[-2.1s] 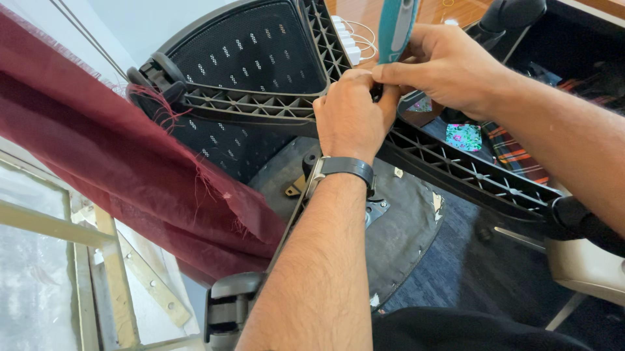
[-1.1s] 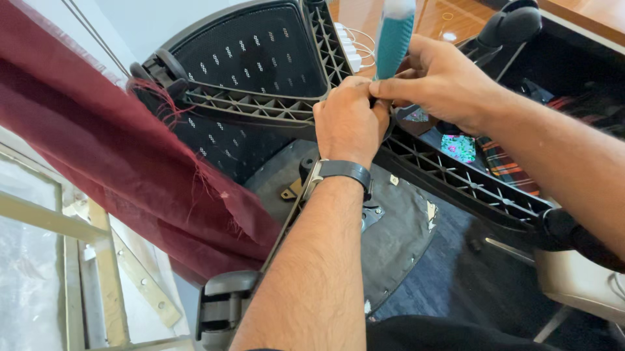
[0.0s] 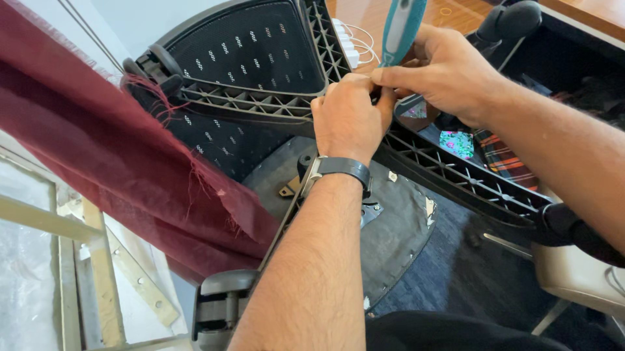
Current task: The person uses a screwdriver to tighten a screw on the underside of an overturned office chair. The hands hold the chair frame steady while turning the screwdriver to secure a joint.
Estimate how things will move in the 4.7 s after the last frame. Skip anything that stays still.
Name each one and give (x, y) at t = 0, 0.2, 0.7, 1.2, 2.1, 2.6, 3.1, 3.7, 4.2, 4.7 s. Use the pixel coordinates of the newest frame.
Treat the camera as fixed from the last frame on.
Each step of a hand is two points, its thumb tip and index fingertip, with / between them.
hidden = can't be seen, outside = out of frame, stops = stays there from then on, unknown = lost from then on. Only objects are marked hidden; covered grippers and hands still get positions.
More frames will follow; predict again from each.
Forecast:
teal and grey screwdriver: (396, 43) (401, 42) (389, 46) (394, 39) (400, 32) (398, 37) (401, 38) (397, 36) (396, 35) (406, 35)
left hand: (390, 86)/(377, 92) (391, 87)/(379, 92) (391, 88)/(380, 85) (387, 86)/(377, 91) (387, 85)/(384, 80) (397, 89)/(381, 94) (394, 82)/(385, 86) (387, 87)/(382, 89) (388, 86)/(381, 91) (393, 93)/(388, 88)
right hand: (385, 78)/(382, 65) (384, 74)/(379, 63) (385, 78)/(371, 60) (382, 76)/(376, 63) (390, 68)/(390, 57) (384, 67)/(377, 53) (389, 72)/(381, 47) (391, 69)/(386, 67) (386, 73)/(384, 63) (388, 70)/(387, 58)

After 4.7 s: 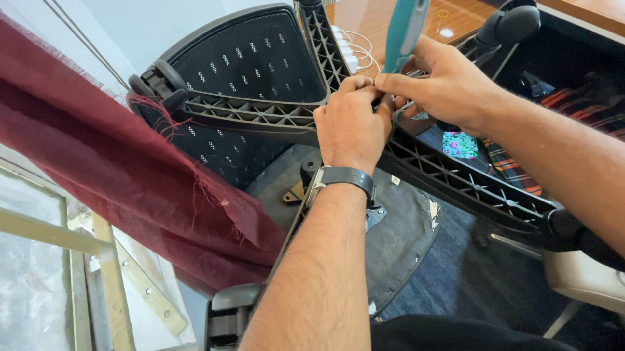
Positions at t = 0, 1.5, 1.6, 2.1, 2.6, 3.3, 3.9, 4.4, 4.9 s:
teal and grey screwdriver: (399, 47) (378, 52) stops

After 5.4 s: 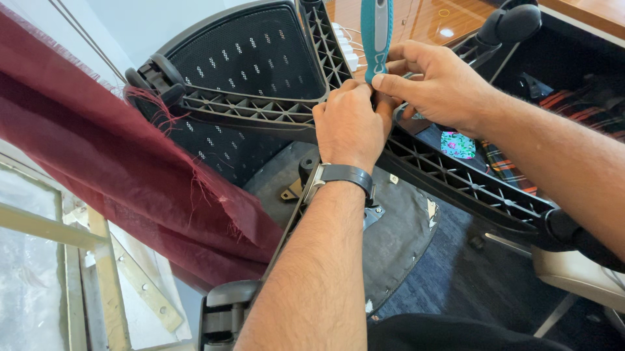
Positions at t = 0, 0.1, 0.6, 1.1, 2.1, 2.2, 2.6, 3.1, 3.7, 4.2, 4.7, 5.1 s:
teal and grey screwdriver: (376, 48) (378, 48) (378, 48) (378, 48) (400, 51) (394, 52) (402, 52) (398, 53) (381, 55) (377, 55) (387, 54) (383, 54)
left hand: (387, 93)/(375, 104) (387, 92)/(376, 102) (389, 93)/(376, 102) (388, 92)/(377, 103) (393, 99)/(384, 93) (393, 101)/(383, 95) (394, 100)/(388, 90) (391, 100)/(383, 95) stops
right hand: (378, 83)/(380, 61) (377, 84)/(380, 60) (377, 83)/(382, 61) (377, 84)/(381, 62) (374, 84)/(377, 79) (379, 84)/(373, 70) (376, 85)/(372, 65) (376, 87)/(370, 70) (380, 85)/(370, 69) (380, 86)/(371, 72) stops

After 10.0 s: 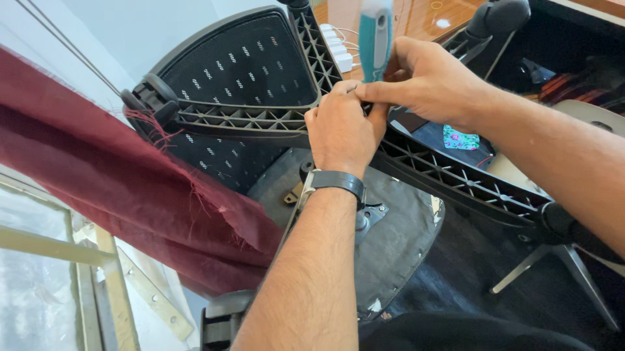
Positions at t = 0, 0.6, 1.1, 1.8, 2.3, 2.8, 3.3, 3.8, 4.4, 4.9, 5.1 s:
teal and grey screwdriver: (374, 58) (391, 47) (383, 54) (368, 54) (376, 56) (376, 55) (368, 57) (379, 53) (372, 64) (382, 79) (394, 73)
left hand: (384, 101)/(370, 94) (384, 96)/(375, 98) (380, 99)/(371, 100) (378, 91)/(370, 96) (379, 101)/(369, 95) (379, 95)/(373, 91) (382, 100)/(361, 89) (380, 101)/(370, 96) (380, 104)/(373, 98) (379, 108)/(368, 108) (384, 112)/(378, 107)
right hand: (365, 93)/(370, 74) (368, 79)/(364, 66) (365, 87)/(360, 64) (370, 87)/(357, 76) (361, 88)/(352, 71) (361, 85)/(364, 65) (367, 95)/(366, 70) (367, 89)/(365, 68) (375, 95)/(369, 84) (382, 110)/(373, 89) (379, 106)/(390, 74)

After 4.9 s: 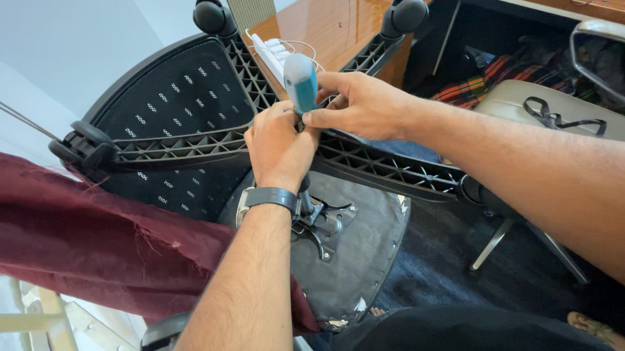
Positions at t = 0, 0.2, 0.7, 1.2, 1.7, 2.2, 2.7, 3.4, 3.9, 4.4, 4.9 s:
teal and grey screwdriver: (304, 95) (315, 87) (321, 85) (310, 86) (310, 81) (289, 91) (283, 91) (281, 100) (278, 97) (283, 104) (280, 114)
right hand: (308, 124)/(300, 103) (306, 119)/(315, 87) (304, 121)/(316, 103) (299, 122)/(310, 104) (290, 118)/(287, 111) (294, 125)/(283, 103) (288, 118)/(276, 102) (296, 126)/(290, 104) (299, 126)/(291, 110) (299, 128)/(294, 113) (291, 131)/(286, 110)

